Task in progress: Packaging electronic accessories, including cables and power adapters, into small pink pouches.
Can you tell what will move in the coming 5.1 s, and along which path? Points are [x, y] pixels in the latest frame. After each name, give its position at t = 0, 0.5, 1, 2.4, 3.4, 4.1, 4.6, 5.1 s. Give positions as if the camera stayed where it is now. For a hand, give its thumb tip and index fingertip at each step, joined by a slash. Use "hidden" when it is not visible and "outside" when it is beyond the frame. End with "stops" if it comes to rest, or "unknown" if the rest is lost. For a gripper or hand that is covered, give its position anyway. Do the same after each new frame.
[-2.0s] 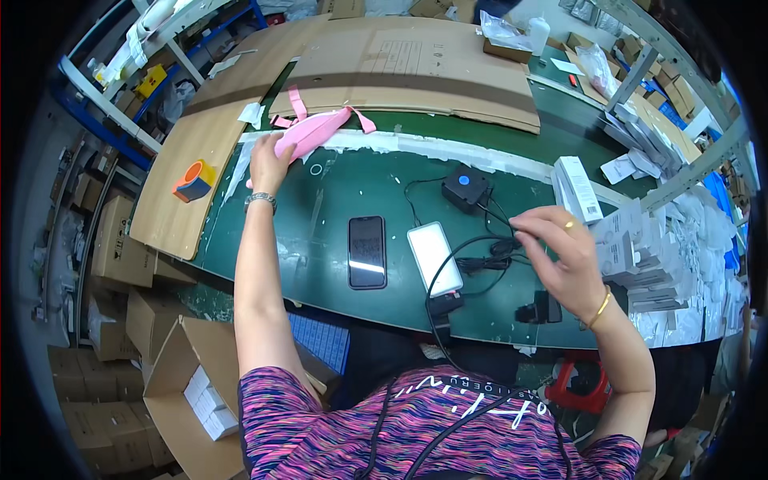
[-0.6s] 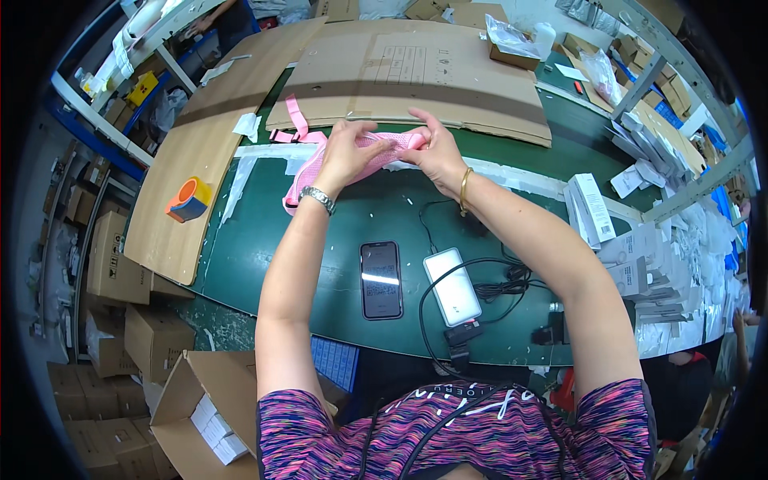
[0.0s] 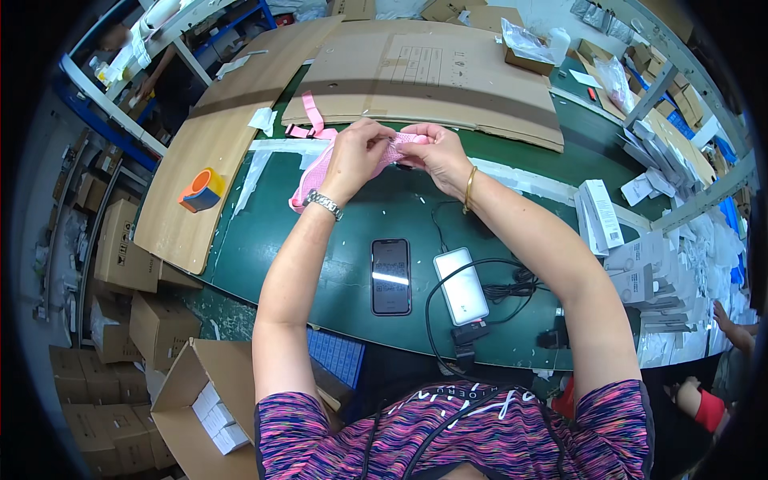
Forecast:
pink mesh waist pouch: [382, 156] [360, 167] [361, 176] [346, 191] [358, 180] [368, 186] [359, 183] [378, 179]
left hand: [387, 141]/[389, 133] [341, 140]/[343, 134] [292, 204]/[295, 195] [314, 207]/[311, 198] [293, 202]/[297, 196] [352, 185]/[349, 185] [330, 155]/[332, 143] [351, 171]/[363, 156]
right hand: [397, 143]/[400, 133] [390, 151]/[395, 138] [418, 157]/[421, 147] [359, 180]/[357, 175] [411, 148]/[416, 155] [395, 178]/[389, 164] [399, 204]/[374, 189] [394, 209]/[369, 188]

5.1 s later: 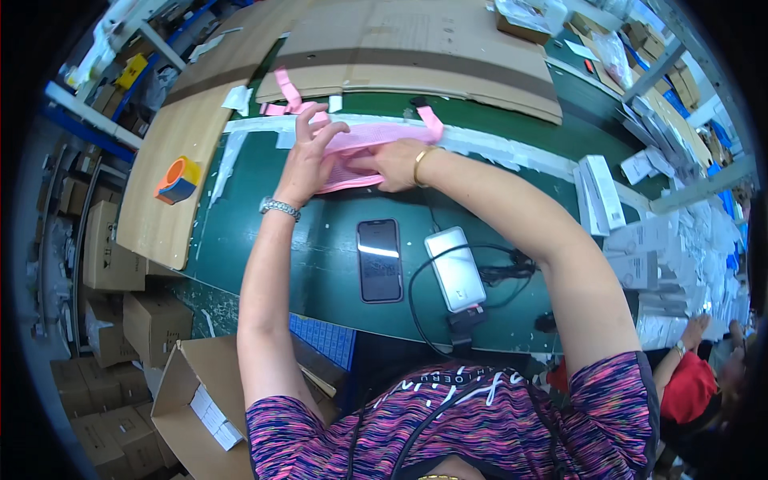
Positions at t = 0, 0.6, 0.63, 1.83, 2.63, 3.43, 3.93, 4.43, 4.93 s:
pink mesh waist pouch: [358, 154] [362, 159] [364, 159] [402, 155] [401, 154] [391, 153] [392, 155] [404, 152] [410, 146]
silver-white power bank: [455, 269] [455, 269] [455, 269] [455, 269] [455, 269] [458, 269] [438, 188] [403, 179] [393, 173]
black box device with round light: [480, 186] [480, 186] [480, 186] [474, 169] [513, 187] [507, 218] stops
left hand: [328, 146]/[340, 130] [328, 155]/[339, 146] [331, 154]/[344, 144] [377, 143]/[412, 134] [379, 142]/[414, 128] [364, 148]/[381, 123] [371, 150]/[385, 133] [389, 154]/[401, 138] [379, 153]/[394, 140]
right hand: [377, 184]/[349, 163] [493, 189]/[494, 150] [490, 194]/[494, 151] [501, 191]/[470, 134] [525, 203]/[513, 162] [465, 254]/[437, 256] [472, 206]/[446, 160] [422, 193]/[414, 153] [409, 182]/[399, 151]

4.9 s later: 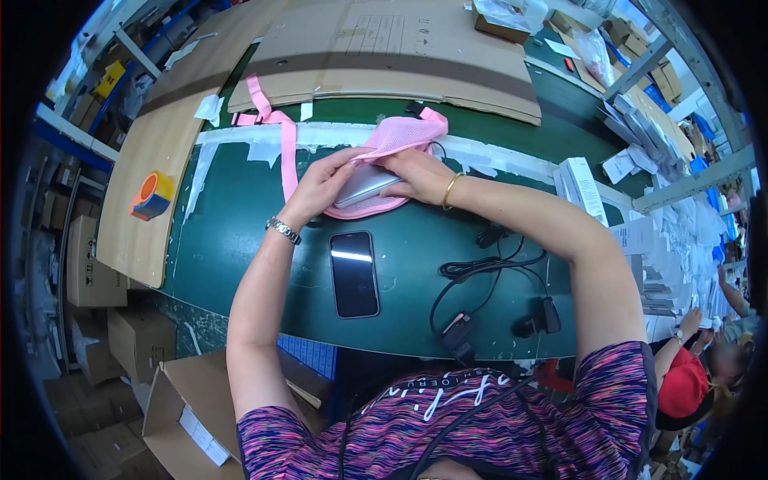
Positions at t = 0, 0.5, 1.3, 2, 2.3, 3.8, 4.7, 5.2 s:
pink mesh waist pouch: [384, 156] [387, 160] [381, 162] [362, 156] [362, 161] [363, 159] [375, 179] [385, 160]
silver-white power bank: [366, 185] [384, 182] stops
black box device with round light: [492, 233] [480, 194] [446, 167] [437, 181] [437, 196] [452, 159] [436, 163] [411, 172]
left hand: [353, 164]/[368, 150] [379, 146]/[385, 130] [406, 126]/[402, 121] [422, 203]/[430, 160] [429, 216]/[431, 177] [393, 196]/[390, 167] [374, 181]/[396, 163] [378, 158]/[390, 131]
right hand: [384, 193]/[374, 161] [473, 204]/[484, 155] [433, 179]/[450, 132] [437, 146]/[436, 139] [415, 138]/[410, 118] [464, 184]/[455, 145] [444, 187]/[428, 141] [430, 189]/[418, 155]

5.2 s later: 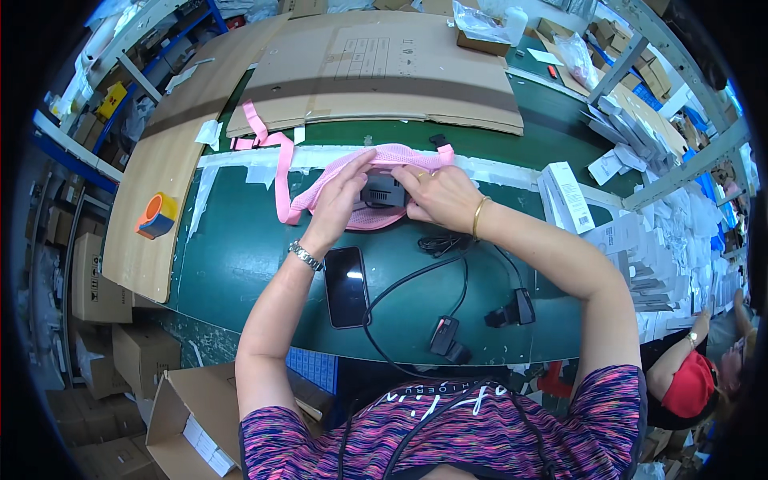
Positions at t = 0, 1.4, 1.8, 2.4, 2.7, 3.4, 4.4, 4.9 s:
pink mesh waist pouch: [370, 180] [377, 194] [383, 176] [382, 169] [382, 169] [392, 174] [361, 188] [383, 180]
black box device with round light: [384, 190] [407, 170] [418, 164] [415, 156] stops
left hand: [363, 179]/[374, 152] [393, 174]/[394, 168] [397, 205]/[396, 176] [379, 223]/[389, 175] [363, 207]/[372, 179] [368, 174]/[371, 155] [327, 206]/[332, 180] [358, 195]/[356, 165]
right hand: [415, 205]/[401, 174] [396, 182]/[428, 145] [406, 172]/[430, 136] [429, 150]/[421, 135] [430, 142]/[429, 137] [451, 138]/[452, 135] [369, 177]/[361, 166] [411, 179]/[408, 171]

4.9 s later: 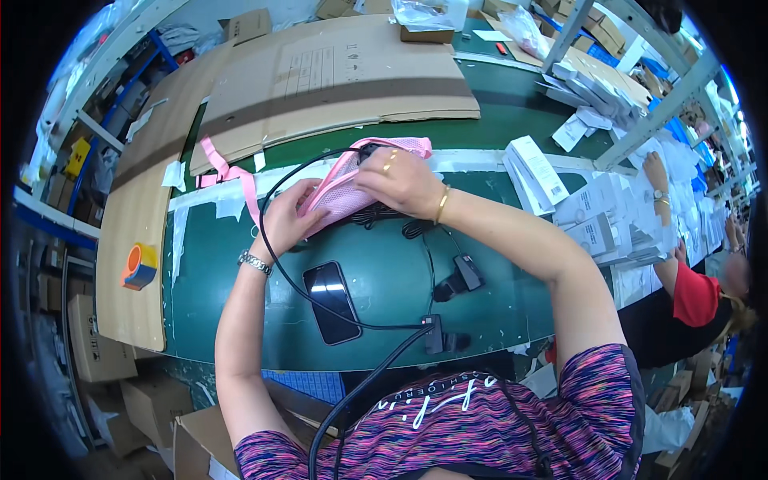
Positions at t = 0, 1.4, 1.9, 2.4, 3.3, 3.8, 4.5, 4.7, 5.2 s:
pink mesh waist pouch: [346, 190] [356, 204] [355, 208] [361, 210] [361, 209] [362, 214] [354, 204] [348, 211] [341, 211]
black box device with round light: [370, 152] [385, 170] [381, 175] [379, 181] [375, 187] stops
left hand: [325, 210]/[317, 180] [385, 170]/[385, 152] [373, 183]/[383, 156] [372, 184]/[379, 162] [407, 157]/[403, 152] [396, 174]/[390, 167] [348, 191]/[348, 173] [341, 197]/[340, 183] [343, 183]/[343, 176]
right hand: [372, 184]/[367, 176] [412, 145]/[412, 142] [414, 145]/[414, 143] [418, 150]/[418, 149] [418, 153]/[415, 143] [411, 163]/[408, 155] [398, 190]/[403, 174] [382, 202]/[383, 181] [382, 200]/[368, 189]

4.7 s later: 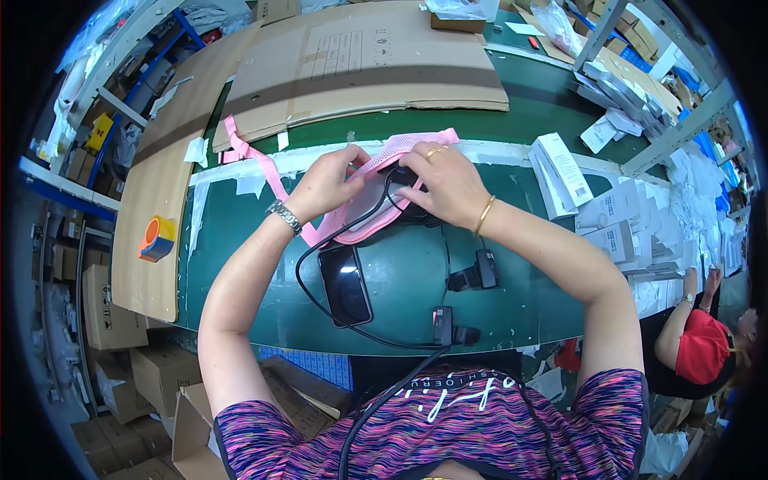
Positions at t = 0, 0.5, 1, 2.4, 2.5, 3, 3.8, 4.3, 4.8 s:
pink mesh waist pouch: [370, 194] [366, 194] [355, 194] [379, 200] [381, 200] [396, 178] [373, 188] [383, 185] [383, 185]
thick black cable: [302, 286] [302, 286] [302, 286] [302, 286] [302, 286] [302, 286] [302, 286] [302, 286] [403, 398]
left hand: [365, 180]/[364, 166] [367, 166]/[367, 159] [367, 160]/[367, 155] [410, 160]/[416, 151] [406, 159]/[411, 154] [382, 191]/[383, 189] [360, 191]/[360, 180] [275, 338]/[269, 318] [304, 298]/[292, 286]
right hand: [405, 188]/[407, 166] [405, 186]/[392, 174] [382, 208]/[367, 195] [427, 153]/[424, 145] [429, 152]/[426, 145] [442, 154]/[442, 150] [449, 163]/[444, 150] [461, 345]/[444, 320] [459, 398]/[452, 387]

